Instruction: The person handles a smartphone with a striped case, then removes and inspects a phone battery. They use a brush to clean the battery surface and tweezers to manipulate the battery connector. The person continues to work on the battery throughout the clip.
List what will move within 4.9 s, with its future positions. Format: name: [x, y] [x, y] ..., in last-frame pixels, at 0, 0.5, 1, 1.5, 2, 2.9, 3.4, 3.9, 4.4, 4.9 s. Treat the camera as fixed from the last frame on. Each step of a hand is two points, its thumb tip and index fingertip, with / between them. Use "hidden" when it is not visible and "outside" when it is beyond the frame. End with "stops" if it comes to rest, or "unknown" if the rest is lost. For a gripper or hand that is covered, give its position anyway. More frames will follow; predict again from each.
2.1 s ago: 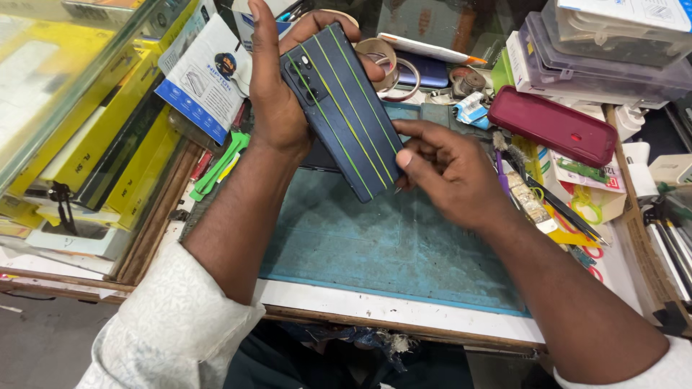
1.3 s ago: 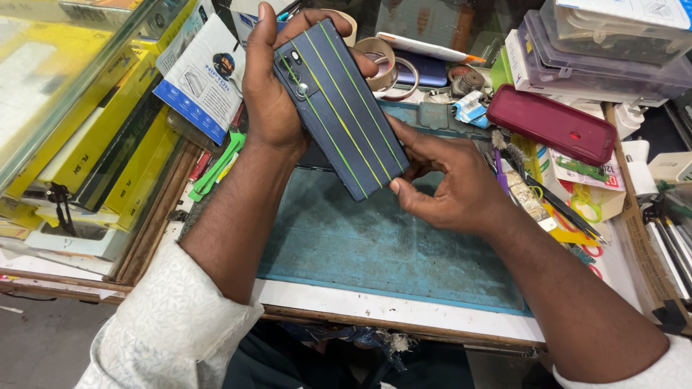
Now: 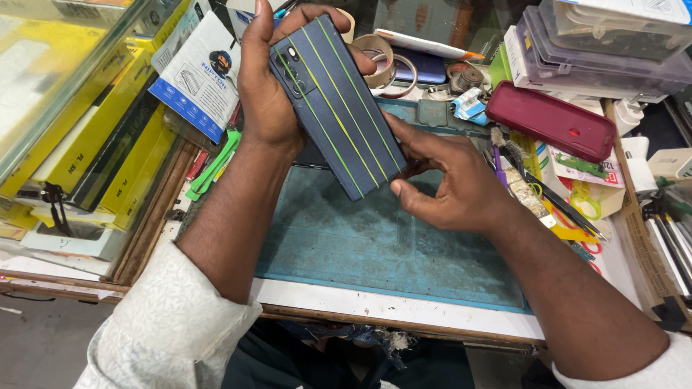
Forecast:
dark blue smartphone with green stripes: [338, 107] [338, 108] [357, 141] [372, 160] [371, 159] [381, 122] [405, 104] [404, 103] [418, 112] [426, 111]
left hand: [252, 9]/[341, 17] [255, 11]/[341, 19] [315, 27]/[391, 54] [355, 50]/[409, 86] [352, 48]/[405, 83] [324, 33]/[384, 55] [387, 80]/[388, 15] [399, 123]/[390, 13] [423, 130]/[391, 12] [422, 120]/[394, 19]
right hand: [395, 189]/[382, 110] [398, 183]/[381, 110] [412, 142]/[421, 90] [410, 145]/[404, 93] [407, 150]/[405, 91] [371, 197]/[411, 64] [393, 175]/[413, 74] [394, 179]/[409, 78] [421, 156]/[384, 134] [475, 98]/[395, 108]

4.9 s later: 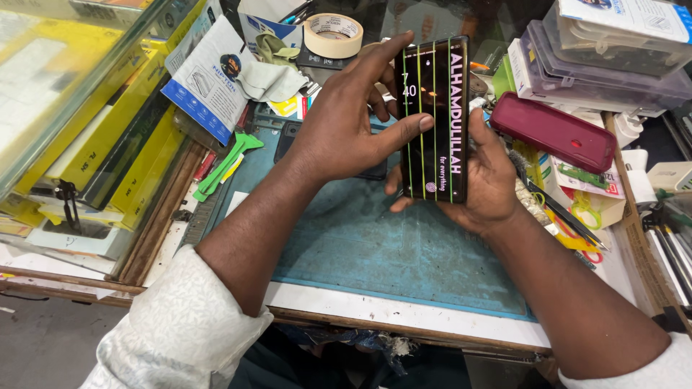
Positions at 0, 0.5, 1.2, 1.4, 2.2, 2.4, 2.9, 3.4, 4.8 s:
dark blue smartphone with green stripes: [435, 120] [439, 119] [440, 117] [437, 116] [397, 140] [394, 141] [363, 116] [355, 113] [358, 112]
left hand: [431, 129]/[406, 30] [412, 121]/[407, 23] [403, 124]/[409, 24] [420, 122]/[406, 25] [405, 92]/[403, 87] [400, 88]/[396, 98] [353, 55]/[380, 32] [341, 51]/[373, 23] [305, 19]/[377, 16]
right hand: [483, 109]/[404, 116] [485, 107]/[406, 115] [483, 108]/[404, 119] [480, 108]/[407, 119] [401, 169]/[395, 126] [399, 170]/[392, 127] [389, 179]/[383, 128] [389, 198]/[387, 114] [385, 196]/[390, 111]

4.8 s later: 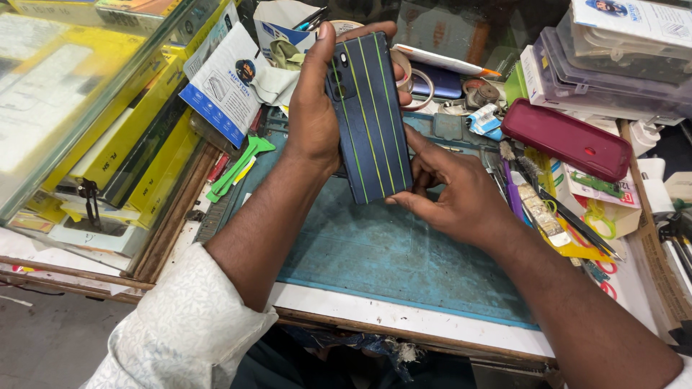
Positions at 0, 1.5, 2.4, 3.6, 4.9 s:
dark blue smartphone with green stripes: [370, 119] [389, 165] [397, 124] [413, 112] [424, 118]
left hand: [319, 31]/[389, 26] [393, 65]/[444, 64] [354, 55]/[374, 14] [424, 114]/[394, 30] [399, 91]/[398, 41]
right hand: [395, 201]/[401, 118] [451, 130]/[447, 100] [381, 206]/[420, 95] [432, 158]/[406, 137] [446, 137]/[411, 128]

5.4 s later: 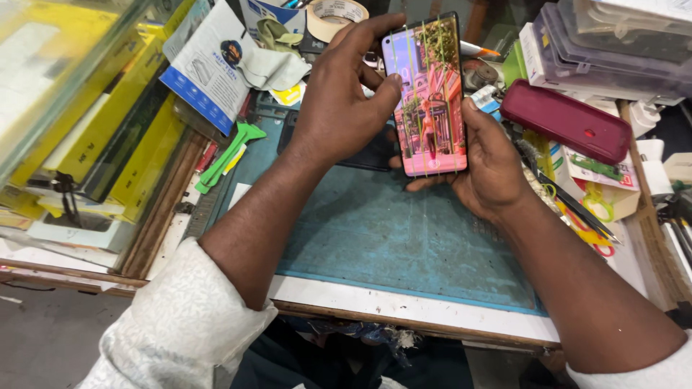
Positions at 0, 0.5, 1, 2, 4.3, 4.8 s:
dark blue smartphone with green stripes: [426, 96] [433, 101] [431, 111] [432, 117] [548, 137] [691, 31]
left hand: [395, 80]/[394, 18] [381, 50]/[402, 22] [374, 31]/[408, 46] [385, 55]/[395, 66] outside [523, 32]/[519, 24]
right hand: [470, 100]/[415, 102] [480, 97]/[418, 103] [477, 99]/[412, 110] [397, 178]/[432, 84] [425, 144]/[473, 82] [499, 100]/[570, 25]

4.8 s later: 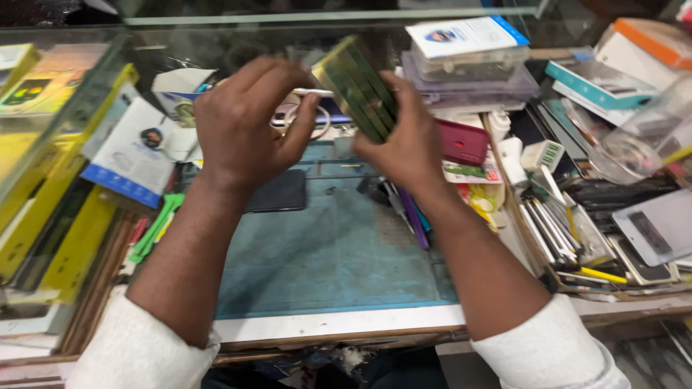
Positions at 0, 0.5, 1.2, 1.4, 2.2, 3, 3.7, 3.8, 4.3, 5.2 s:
dark blue smartphone with green stripes: [357, 90] [465, 0] [489, 19] [489, 21] [486, 29] stops
flat black phone battery: [228, 106] [228, 106] [228, 106] [228, 106] [228, 106] [228, 106] [250, 136] [253, 141] [273, 167] [295, 181]
left hand: [313, 93]/[306, 88] [273, 122]/[268, 122] [257, 125]/[253, 121] [255, 124]/[252, 120] [236, 103]/[234, 107] [178, 87]/[174, 81] [228, 120]/[226, 116] [230, 125]/[224, 118] [257, 154]/[256, 149] [284, 185]/[278, 182]
right hand: [357, 135]/[387, 71] [477, 46]/outside [510, 48]/[488, 2] [508, 50]/[485, 5] [385, 51]/[375, 3] [315, 198]/[315, 188] [324, 176]/[325, 161] [328, 178]/[327, 162] [327, 170]/[327, 164] [323, 172]/[322, 171]

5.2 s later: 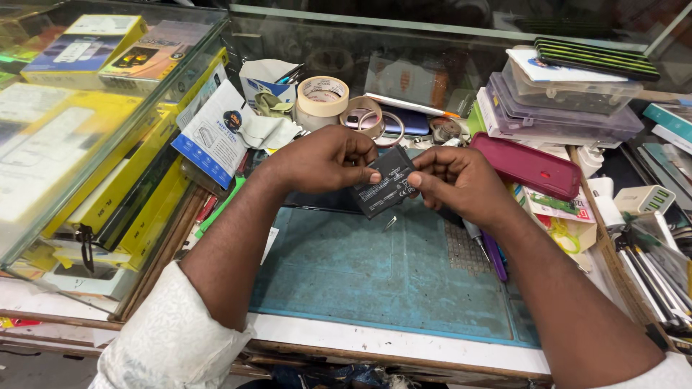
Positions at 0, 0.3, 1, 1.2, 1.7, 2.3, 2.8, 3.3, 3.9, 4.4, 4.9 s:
flat black phone battery: [385, 182] [388, 175] [377, 176] [372, 173] [372, 171] [385, 178] [389, 162] [385, 169] [397, 143] [389, 137] [387, 154]
left hand: [377, 183]/[369, 180] [381, 173]/[376, 174] [408, 189]/[415, 170] [362, 113]/[413, 163] [335, 102]/[405, 165] [388, 143]/[393, 181] [391, 165]/[395, 164] [392, 172]/[391, 172] [372, 145]/[406, 129] [361, 147]/[399, 110] [386, 167]/[381, 155]
right hand: [414, 177]/[410, 177] [419, 172]/[410, 167] [415, 156]/[403, 156] [435, 142]/[421, 147] [411, 164]/[413, 159] [407, 166]/[414, 157] [420, 155]/[421, 148] [421, 158]/[421, 155] [422, 164]/[427, 152] [419, 167]/[425, 162] [424, 149]/[421, 143]

